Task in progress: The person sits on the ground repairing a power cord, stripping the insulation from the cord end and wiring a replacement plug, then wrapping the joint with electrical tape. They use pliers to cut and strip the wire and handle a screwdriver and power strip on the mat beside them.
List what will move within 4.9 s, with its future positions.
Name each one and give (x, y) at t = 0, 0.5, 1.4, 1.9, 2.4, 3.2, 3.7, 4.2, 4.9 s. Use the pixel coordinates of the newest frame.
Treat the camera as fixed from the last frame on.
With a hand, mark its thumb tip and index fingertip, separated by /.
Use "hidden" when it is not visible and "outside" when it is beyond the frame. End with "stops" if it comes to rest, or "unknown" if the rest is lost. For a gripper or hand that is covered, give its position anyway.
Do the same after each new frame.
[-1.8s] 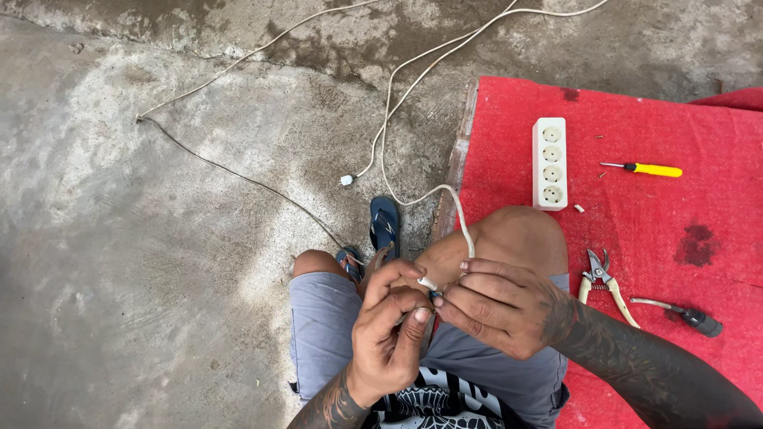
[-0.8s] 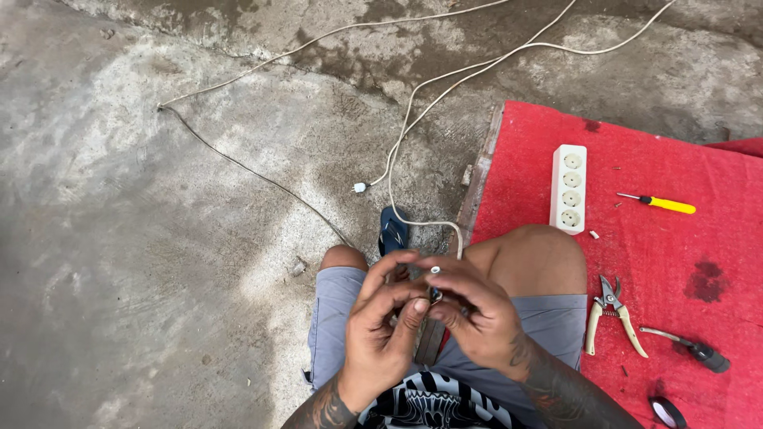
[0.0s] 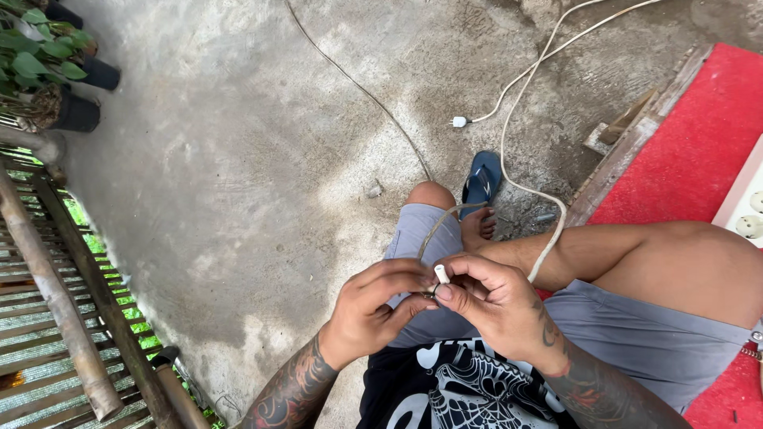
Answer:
white power cord: (440, 279) (445, 281) (410, 292) (432, 262) (455, 262) (436, 268) (415, 275) (458, 260) (458, 255)
left hand: (432, 306)/(425, 286) (414, 306)/(420, 289) (396, 305)/(385, 306) (409, 258)/(410, 277) (401, 284)/(423, 271) (406, 284)/(408, 280) (401, 283)/(399, 280) (430, 297)/(420, 282) (417, 278)/(429, 257)
right hand: (442, 295)/(431, 282) (441, 293)/(435, 281) (401, 300)/(405, 286) (423, 268)/(427, 254) (451, 271)/(451, 257) (428, 276)/(432, 261) (409, 281)/(413, 269) (448, 269)/(453, 254) (452, 265)/(457, 249)

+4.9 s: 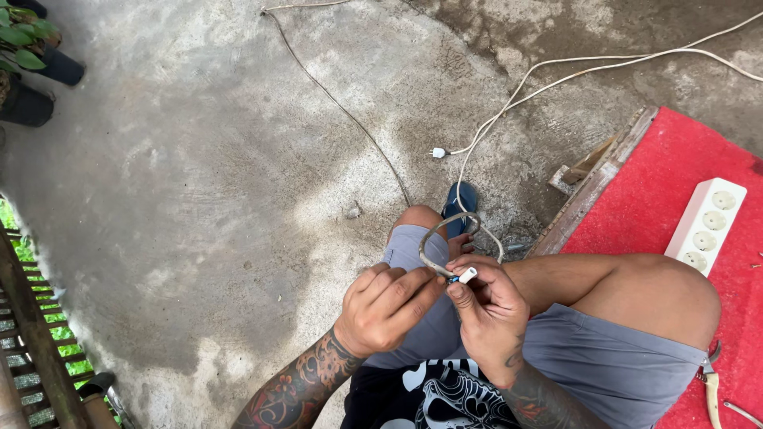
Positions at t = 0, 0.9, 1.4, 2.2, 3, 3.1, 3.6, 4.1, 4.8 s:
white power cord: (463, 276) (456, 277) (457, 281) (456, 281) (449, 293) (449, 292) (441, 302) (459, 320) (441, 407)
left hand: (425, 297)/(440, 276) (430, 268)/(424, 259) (429, 272)/(429, 273) (412, 297)/(422, 278) (418, 300)/(422, 287) (418, 298)/(420, 285) (424, 291)/(422, 299) (432, 328)/(434, 317) outside/(420, 401)
right hand: (452, 287)/(456, 271) (442, 287)/(452, 268) (443, 285)/(451, 273) (444, 289)/(448, 279) (443, 301)/(443, 288) (442, 299)/(443, 288) (434, 302)/(437, 291) (450, 324)/(455, 312) (432, 402)/(427, 385)

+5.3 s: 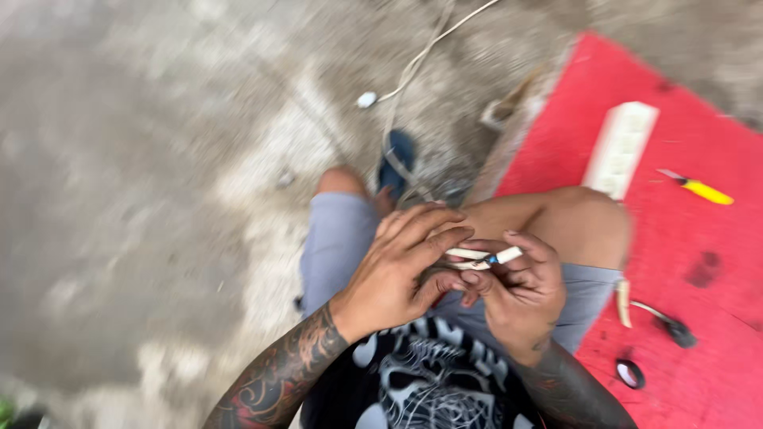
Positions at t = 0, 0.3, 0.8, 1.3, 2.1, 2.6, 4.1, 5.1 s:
white power cord: (491, 257) (566, 262) (541, 351) (554, 350) (476, 260) (397, 213) (503, 313) (495, 297)
left hand: (454, 282)/(459, 231) (545, 275)/(559, 255) (536, 370)/(558, 310) (544, 364)/(565, 325) (469, 271)/(484, 252) (413, 249)/(428, 217) (513, 302)/(491, 323) (502, 283)/(480, 308)
right hand: (478, 271)/(506, 235) (583, 269)/(620, 249) (549, 379)/(549, 354) (567, 377)/(571, 362) (558, 310)/(574, 280) (417, 250)/(405, 231) (549, 303)/(527, 294) (522, 295)/(549, 289)

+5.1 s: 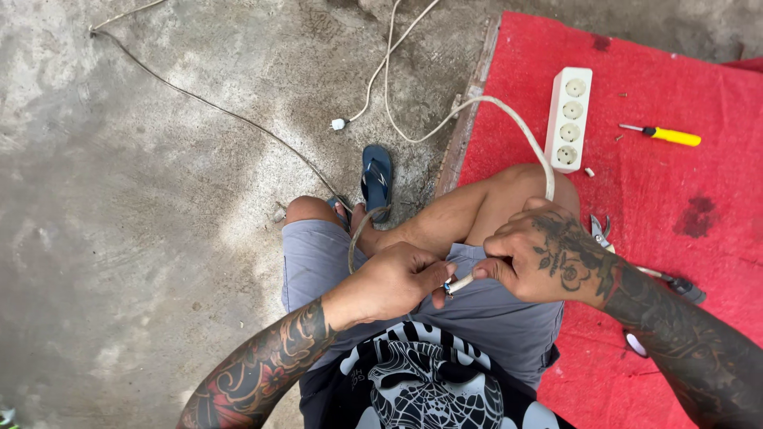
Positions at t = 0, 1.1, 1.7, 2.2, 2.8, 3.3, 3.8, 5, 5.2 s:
white power cord: (453, 286) (516, 282) (503, 280) (510, 288) (535, 310) (561, 326) (556, 326) (550, 325) (548, 326)
left hand: (454, 271)/(442, 299) (515, 266)/(508, 292) (486, 291)/(493, 288) (495, 298)/(499, 298) (529, 318)/(535, 310) (555, 335)/(555, 315) (550, 333)/(554, 315) (541, 333)/(546, 309) (540, 333)/(544, 311)
right hand: (478, 278)/(506, 267) (517, 324)/(530, 297) (522, 280)/(514, 263) (528, 300)/(526, 290) (532, 331)/(537, 313) (565, 338)/(568, 325) (564, 333)/(560, 329) (552, 338)/(551, 324) (552, 338)/(548, 325)

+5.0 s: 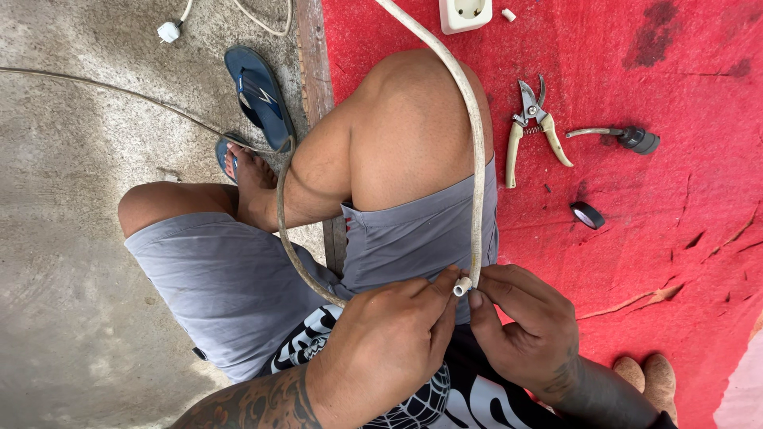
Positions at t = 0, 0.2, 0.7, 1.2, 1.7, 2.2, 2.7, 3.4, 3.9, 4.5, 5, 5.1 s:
white power cord: (467, 284) (466, 285) (462, 285) (402, 276) (398, 268) (398, 262) (403, 259) (492, 260) (464, 277) (469, 280) (482, 285) (479, 283)
black electrical tape roll: (587, 214) (587, 214) (587, 214) (587, 214) (587, 214) (587, 214) (587, 214) (595, 219) (468, 311) (487, 314) stops
left hand: (454, 309)/(457, 268) (453, 307)/(455, 270) (447, 305)/(457, 273) (398, 309)/(391, 270) (421, 272)/(371, 289) (418, 280)/(374, 274) (413, 287)/(401, 279) (457, 299)/(457, 282) (429, 310)/(429, 305) (452, 352)/(444, 319) (478, 358)/(476, 324) (475, 355)/(472, 318)
right hand: (475, 291)/(471, 275) (474, 292)/(468, 276) (475, 300)/(463, 272) (557, 242)/(576, 214) (479, 255)/(488, 222) (435, 235)/(413, 230) (439, 232)/(420, 232) (607, 197)/(635, 175) (491, 334)/(496, 341) (477, 338)/(488, 342) (505, 323)/(519, 347) (506, 323)/(519, 346)

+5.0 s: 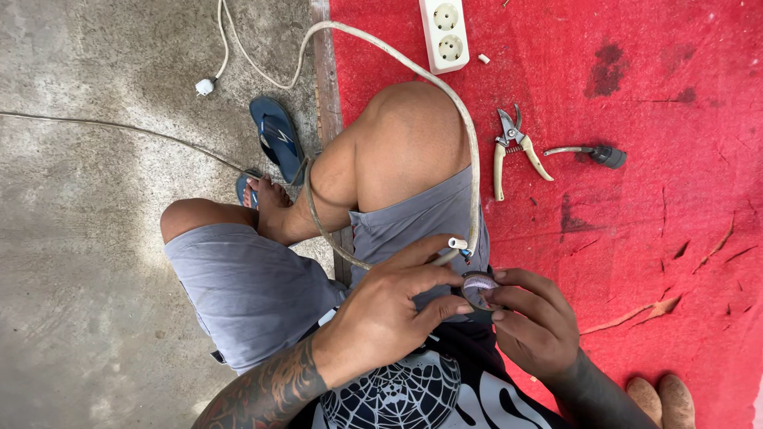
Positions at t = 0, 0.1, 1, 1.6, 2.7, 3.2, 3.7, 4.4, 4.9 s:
white power cord: (465, 249) (464, 249) (478, 260) (480, 263) (481, 260) (481, 255) (483, 253) (476, 252) (470, 251)
black electrical tape roll: (479, 293) (480, 292) (505, 298) (505, 299) (498, 298) (512, 288) (519, 272) (514, 262) (507, 250)
left hand: (465, 309)/(463, 282) (464, 309)/(459, 279) (480, 316)/(467, 294) (481, 311)/(469, 291) (468, 303)/(468, 283) (474, 292)/(473, 269) (479, 284)/(473, 266) (474, 279)/(469, 262) (469, 270)/(449, 242)
right hand: (494, 300)/(504, 311) (494, 300)/(503, 311) (495, 302)/(518, 302) (498, 304)/(513, 302) (484, 310)/(504, 301) (495, 336)/(518, 281) (499, 313)/(521, 267) (495, 303)/(514, 262) (488, 276)/(528, 246)

